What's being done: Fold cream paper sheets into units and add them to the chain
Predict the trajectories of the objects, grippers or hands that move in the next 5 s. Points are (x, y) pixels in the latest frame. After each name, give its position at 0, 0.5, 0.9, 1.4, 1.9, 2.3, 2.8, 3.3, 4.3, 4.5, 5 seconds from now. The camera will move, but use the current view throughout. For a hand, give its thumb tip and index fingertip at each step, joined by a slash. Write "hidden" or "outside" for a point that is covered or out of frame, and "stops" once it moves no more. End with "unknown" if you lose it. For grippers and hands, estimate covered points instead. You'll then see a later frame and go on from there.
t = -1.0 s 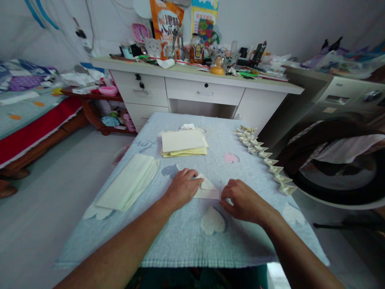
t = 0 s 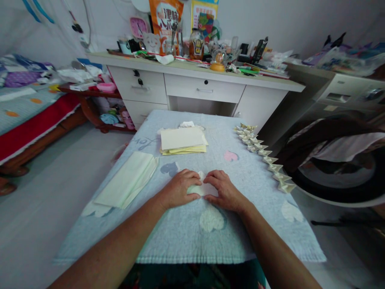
left hand: (199, 197)/(203, 186) (200, 194)/(203, 187) (200, 189)/(204, 187) (197, 187)/(203, 186) (197, 186)/(197, 186) (196, 187)/(194, 187) (192, 184)/(190, 184) (199, 188)/(198, 188) (192, 184)/(187, 183) (188, 183)/(185, 183) (183, 181)/(188, 178)
right hand: (205, 199)/(203, 184) (206, 195)/(204, 184) (207, 190)/(205, 186) (207, 188)/(206, 188) (205, 186)/(206, 185) (204, 187)/(202, 187) (205, 183)/(206, 186) (203, 187)/(200, 187) (211, 182)/(213, 184) (212, 182)/(215, 184) (210, 185)/(207, 188)

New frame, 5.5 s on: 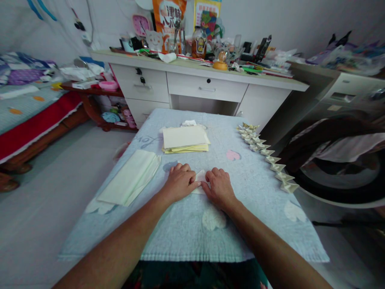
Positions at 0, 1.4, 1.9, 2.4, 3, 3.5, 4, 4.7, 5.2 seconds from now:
folded cream paper sheet: (201, 182) (202, 183) (203, 181) (204, 166) (215, 175) (218, 172) (204, 178) (207, 179) (207, 180)
left hand: (199, 183)/(192, 184) (189, 183)/(191, 177) (194, 183)/(193, 179) (199, 174)/(198, 172) (209, 187)/(207, 184) (210, 185)/(209, 178) (201, 179)/(203, 171) (199, 191)/(204, 183) (201, 191)/(205, 184)
right hand: (202, 182)/(207, 181) (209, 186)/(213, 179) (213, 182)/(215, 182) (215, 175)/(217, 168) (217, 174)/(215, 172) (221, 174)/(222, 173) (216, 185)/(207, 177) (219, 186)/(211, 183) (224, 185)/(217, 181)

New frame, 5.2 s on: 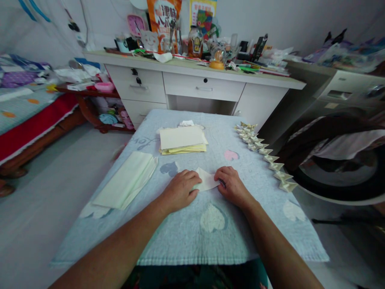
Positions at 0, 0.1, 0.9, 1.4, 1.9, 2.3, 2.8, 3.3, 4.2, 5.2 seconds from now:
folded cream paper sheet: (205, 181) (205, 180) (201, 176) (200, 176) (199, 176) (199, 176) (199, 176) (199, 175) stops
left hand: (199, 192)/(203, 185) (201, 195)/(204, 184) (196, 183)/(196, 186) (192, 179)/(190, 183) (189, 178)/(187, 183) (186, 179)/(185, 183) (185, 182)/(183, 185) (191, 180)/(187, 183) (189, 181)/(184, 184) (197, 188)/(203, 185)
right hand: (222, 185)/(215, 182) (222, 185)/(215, 181) (211, 180)/(210, 182) (211, 176)/(213, 178) (211, 175)/(214, 179) (211, 175)/(215, 179) (214, 174)/(216, 179) stops

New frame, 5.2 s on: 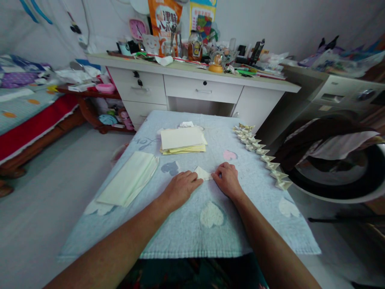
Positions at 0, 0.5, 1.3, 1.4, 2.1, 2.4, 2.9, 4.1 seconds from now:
left hand: (197, 187)/(202, 183) (196, 186)/(204, 182) (194, 188)/(198, 185) (190, 189)/(195, 186) (179, 194)/(184, 189) (179, 194)/(184, 188) (180, 191)/(183, 190) (201, 177)/(199, 179)
right hand: (214, 173)/(216, 177) (217, 172)/(219, 175) (207, 179)/(202, 178) (206, 180)/(202, 178) (197, 179)/(205, 174) (208, 177)/(216, 172) (223, 175)/(228, 171) (204, 176)/(203, 176)

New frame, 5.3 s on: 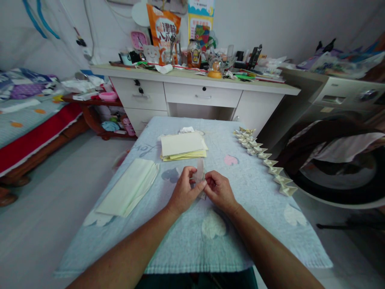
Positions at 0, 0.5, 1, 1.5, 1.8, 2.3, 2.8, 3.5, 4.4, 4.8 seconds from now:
folded cream paper sheet: (201, 175) (201, 178) (205, 182) (204, 183) (203, 183) (203, 184) (203, 184) (208, 190) (207, 189) (205, 182)
left hand: (204, 182)/(198, 173) (202, 184)/(199, 173) (203, 190)/(205, 173) (199, 182)/(201, 170) (202, 186)/(204, 174) (201, 183)/(204, 175) (196, 184)/(204, 177) (195, 190)/(209, 183) (203, 184)/(203, 190) (199, 178)/(198, 185)
right hand: (206, 185)/(205, 183) (206, 182)/(206, 182) (208, 185)/(206, 180) (209, 184)/(207, 178) (209, 186)/(207, 178) (209, 184)/(206, 179) (214, 190)/(208, 172) (209, 180)/(207, 178) (209, 177)/(210, 179) (213, 172)/(210, 177)

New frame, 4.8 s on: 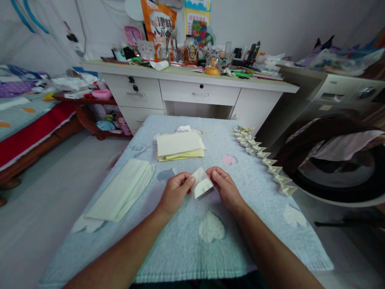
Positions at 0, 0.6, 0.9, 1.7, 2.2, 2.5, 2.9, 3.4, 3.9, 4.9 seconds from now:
folded cream paper sheet: (202, 183) (199, 182) (200, 180) (199, 179) (197, 177) (198, 177) (197, 176) (195, 175) (196, 177) (197, 179)
left hand: (196, 179)/(195, 186) (194, 178)/(193, 176) (197, 184)/(198, 177) (194, 183)/(199, 183) (198, 186)/(200, 180) (196, 187)/(200, 181) (196, 186)/(198, 180) (196, 184)/(196, 180) (195, 185)/(196, 181) (197, 182)/(193, 170)
right hand: (211, 173)/(207, 178) (204, 179)/(206, 181) (205, 176)/(208, 178) (206, 186)/(200, 186) (206, 187)/(200, 187) (206, 188)/(199, 187) (206, 188)/(200, 187) (204, 187)/(198, 184) (202, 187)/(196, 188) (199, 185)/(202, 172)

